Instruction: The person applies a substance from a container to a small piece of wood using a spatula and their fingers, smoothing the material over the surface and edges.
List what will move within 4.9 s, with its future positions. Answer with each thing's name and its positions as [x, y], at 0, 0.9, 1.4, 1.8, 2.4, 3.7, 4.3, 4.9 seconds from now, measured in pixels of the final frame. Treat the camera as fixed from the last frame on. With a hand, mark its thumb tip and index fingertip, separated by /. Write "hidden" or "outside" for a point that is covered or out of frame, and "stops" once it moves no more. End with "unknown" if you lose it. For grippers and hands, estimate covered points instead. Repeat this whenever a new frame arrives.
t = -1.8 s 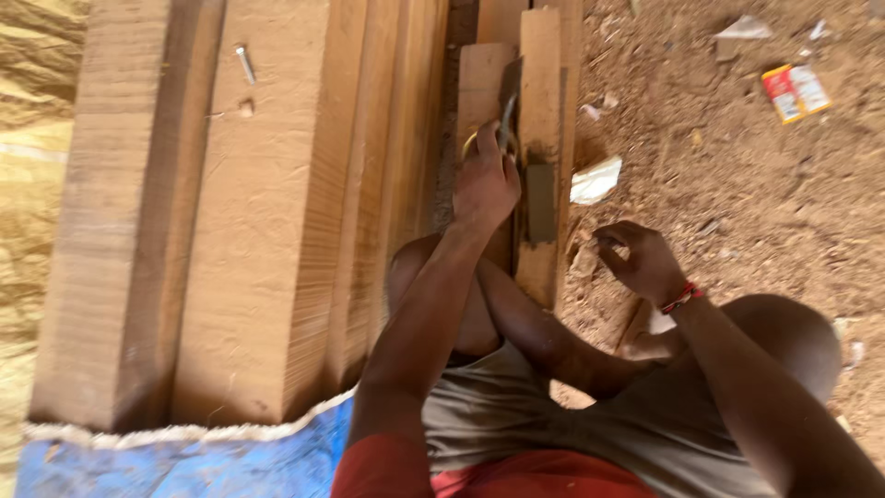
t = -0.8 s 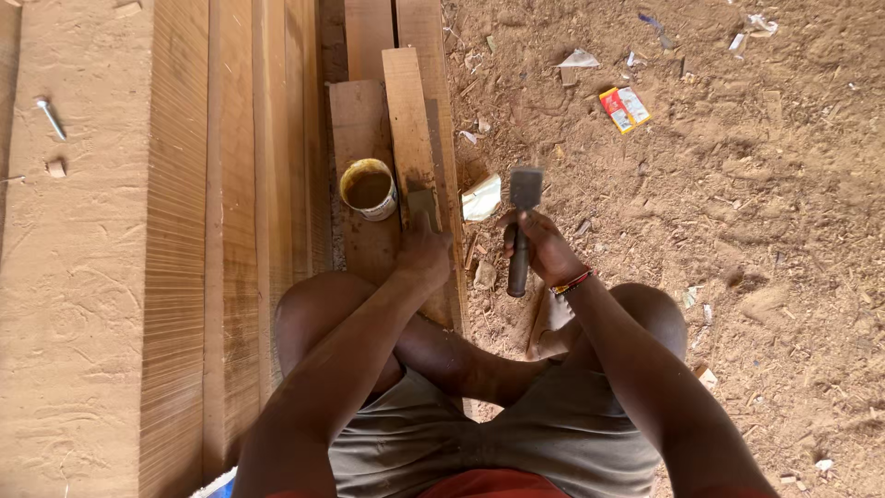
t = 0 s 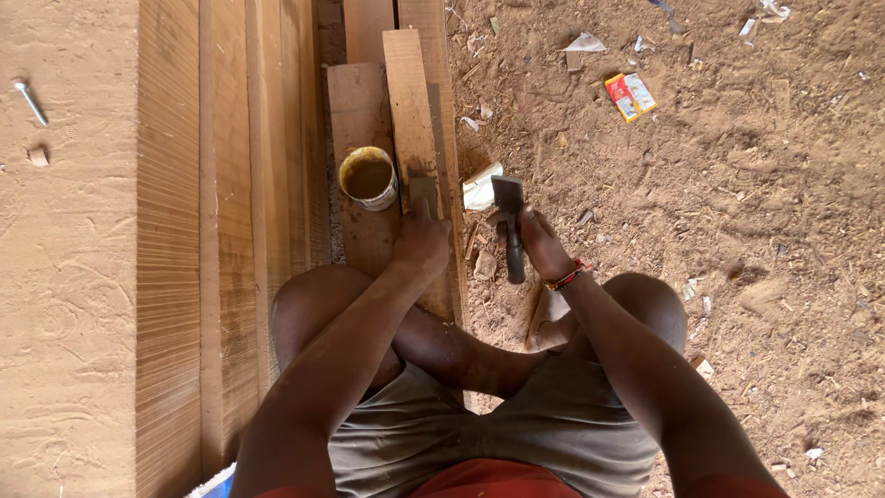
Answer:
wide-bladed chisel (spatula) with wooden handle: [512, 228] [519, 215] [520, 216] [522, 217] [511, 223] [510, 241] [507, 233] [519, 248]
left hand: [437, 241]/[444, 230] [452, 212]/[460, 211] [472, 219]/[464, 209] [469, 219]/[464, 215] [472, 216]/[468, 238] [473, 219]/[474, 248] [466, 205]/[472, 238] [491, 217]/[482, 248]
right hand: [525, 206]/[494, 223] [487, 226]/[498, 203] [481, 235]/[495, 205] [486, 233]/[499, 206] [490, 230]/[491, 212] [487, 239]/[482, 245] [487, 234]/[479, 225] [505, 251]/[496, 236]

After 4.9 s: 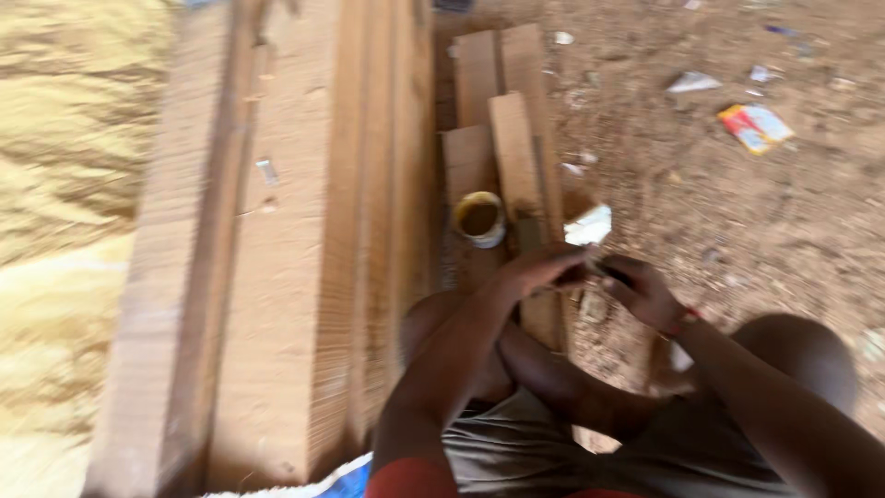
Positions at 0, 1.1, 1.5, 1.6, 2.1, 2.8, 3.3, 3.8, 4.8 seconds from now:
wide-bladed chisel (spatula) with wooden handle: [624, 279] [615, 273] [607, 268] [604, 269] [603, 267] stops
left hand: [591, 248]/[584, 279] [570, 241]/[573, 262] [562, 236]/[559, 264] [561, 239]/[558, 264] [553, 240]/[562, 254] [553, 235]/[559, 253] [557, 239]/[565, 254] [562, 238]/[572, 253] [564, 241]/[572, 258]
right hand: [608, 283]/[599, 269] [597, 274]/[594, 264] [589, 270]/[584, 267] [588, 271]/[580, 263] [590, 269]/[584, 256] [588, 265]/[581, 250] stops

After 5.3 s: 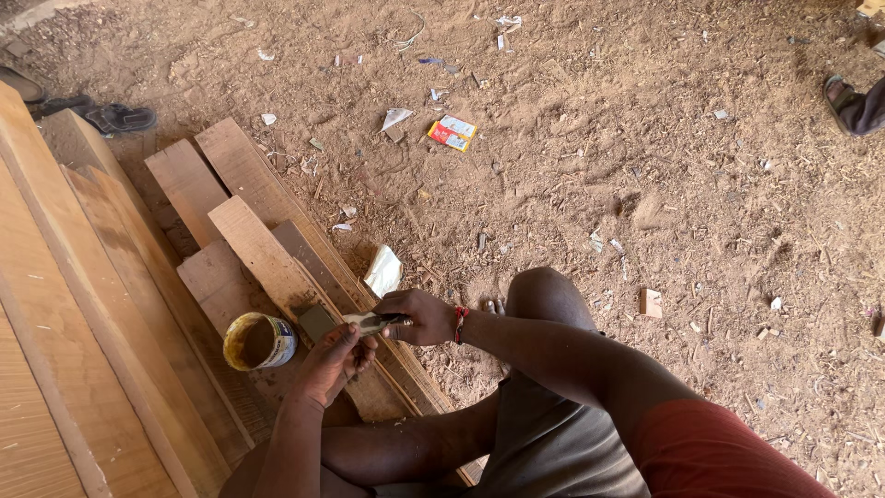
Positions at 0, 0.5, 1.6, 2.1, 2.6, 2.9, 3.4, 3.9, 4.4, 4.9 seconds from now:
wide-bladed chisel (spatula) with wooden handle: [397, 320] [397, 317] [398, 316] [398, 311] [398, 303] [411, 311] [406, 320] [404, 321] [432, 315] [427, 313]
left hand: [351, 328]/[374, 330] [351, 329]/[372, 339] [344, 322]/[370, 323] [367, 320]/[373, 345] [370, 308]/[380, 328] [380, 311]/[390, 332] [378, 314]/[387, 335] [385, 315]/[394, 335] [394, 312]/[405, 333] [375, 313]/[394, 336]
right hand: [381, 333]/[376, 324] [381, 331]/[377, 324] [383, 328]/[369, 318] [391, 309]/[379, 284] unknown

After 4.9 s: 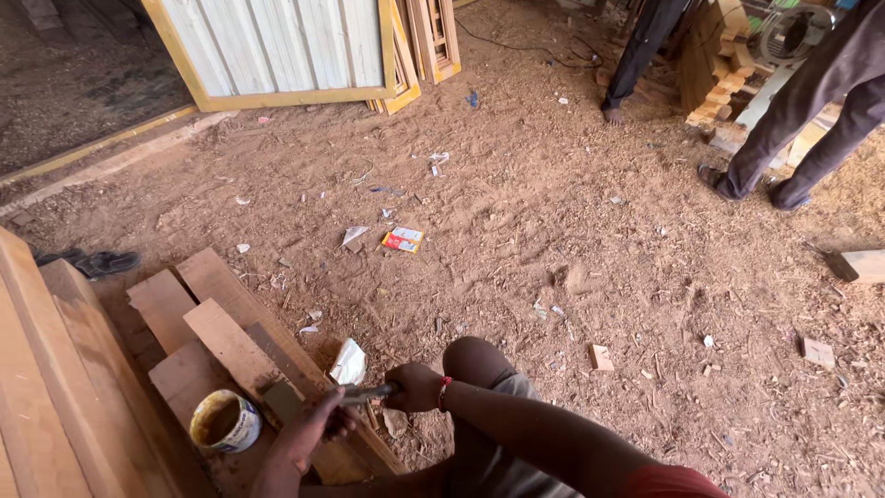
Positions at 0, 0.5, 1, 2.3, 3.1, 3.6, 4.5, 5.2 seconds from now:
left hand: [336, 389]/[354, 414] [328, 385]/[348, 396] stops

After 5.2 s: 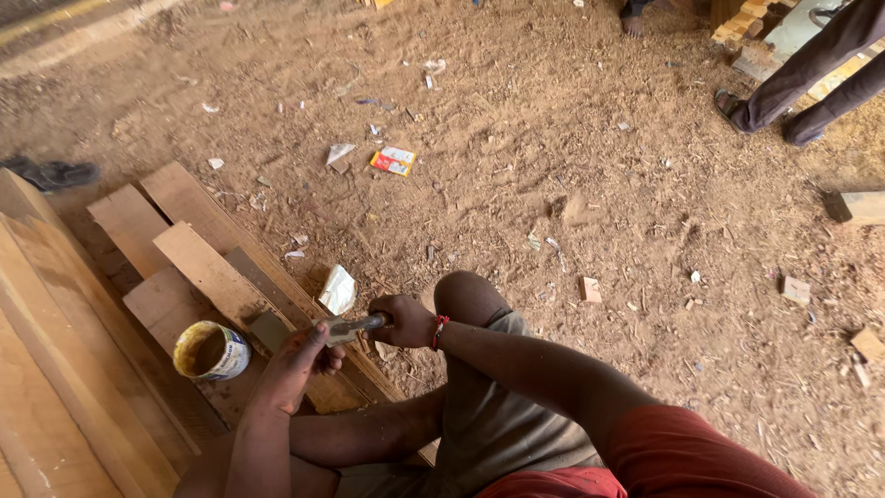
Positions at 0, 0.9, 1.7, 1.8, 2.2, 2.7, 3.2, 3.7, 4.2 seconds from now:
wide-bladed chisel (spatula) with wooden handle: [373, 321] [378, 316] [378, 315] [380, 315] [385, 317] [351, 340] [230, 355] [202, 361] [227, 340]
left hand: [318, 326]/[343, 334] [320, 318]/[341, 328] [321, 316]/[342, 325] [327, 318]/[341, 337] [332, 313]/[354, 320] [284, 334]/[305, 344] [200, 400]/[197, 404] [194, 399]/[182, 389] [195, 399]/[175, 392]
right hand: [368, 335]/[374, 324] [377, 325]/[383, 319] [383, 329]/[385, 321] [385, 330]/[387, 317] [390, 329]/[396, 315] [379, 350]/[380, 337] [242, 335]/[256, 323] [200, 378]/[199, 355] [224, 317]/[242, 314]

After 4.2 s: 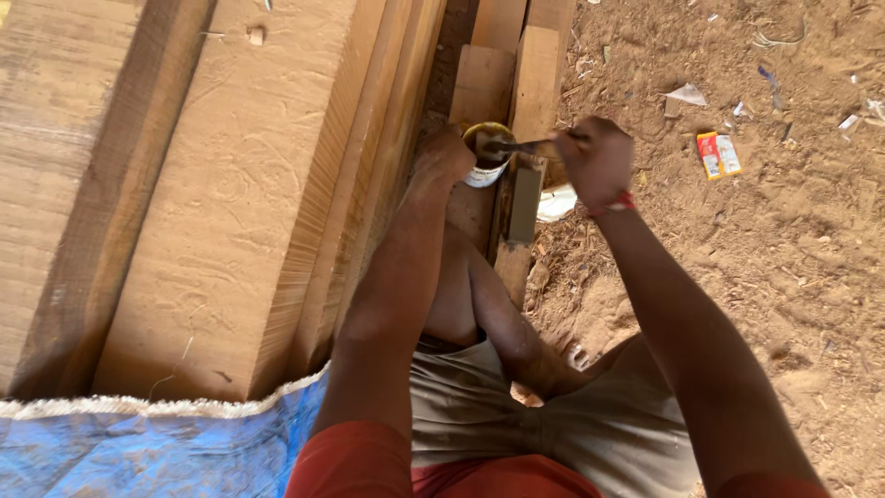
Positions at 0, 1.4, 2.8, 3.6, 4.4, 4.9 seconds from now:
wide-bladed chisel (spatula) with wooden handle: [536, 147] [573, 227] [599, 222] [604, 193] [588, 222] [581, 217]
left hand: [466, 154]/[455, 132] [528, 210]/[488, 218] [532, 223]/[502, 222] [537, 270]/[502, 280] [518, 205]/[478, 190] [523, 208]/[479, 184]
right hand: [558, 130]/[568, 143] [574, 231]/[575, 230] [561, 212]/[567, 194] [561, 194]/[568, 169] [539, 224]/[548, 198] [539, 230]/[540, 202]

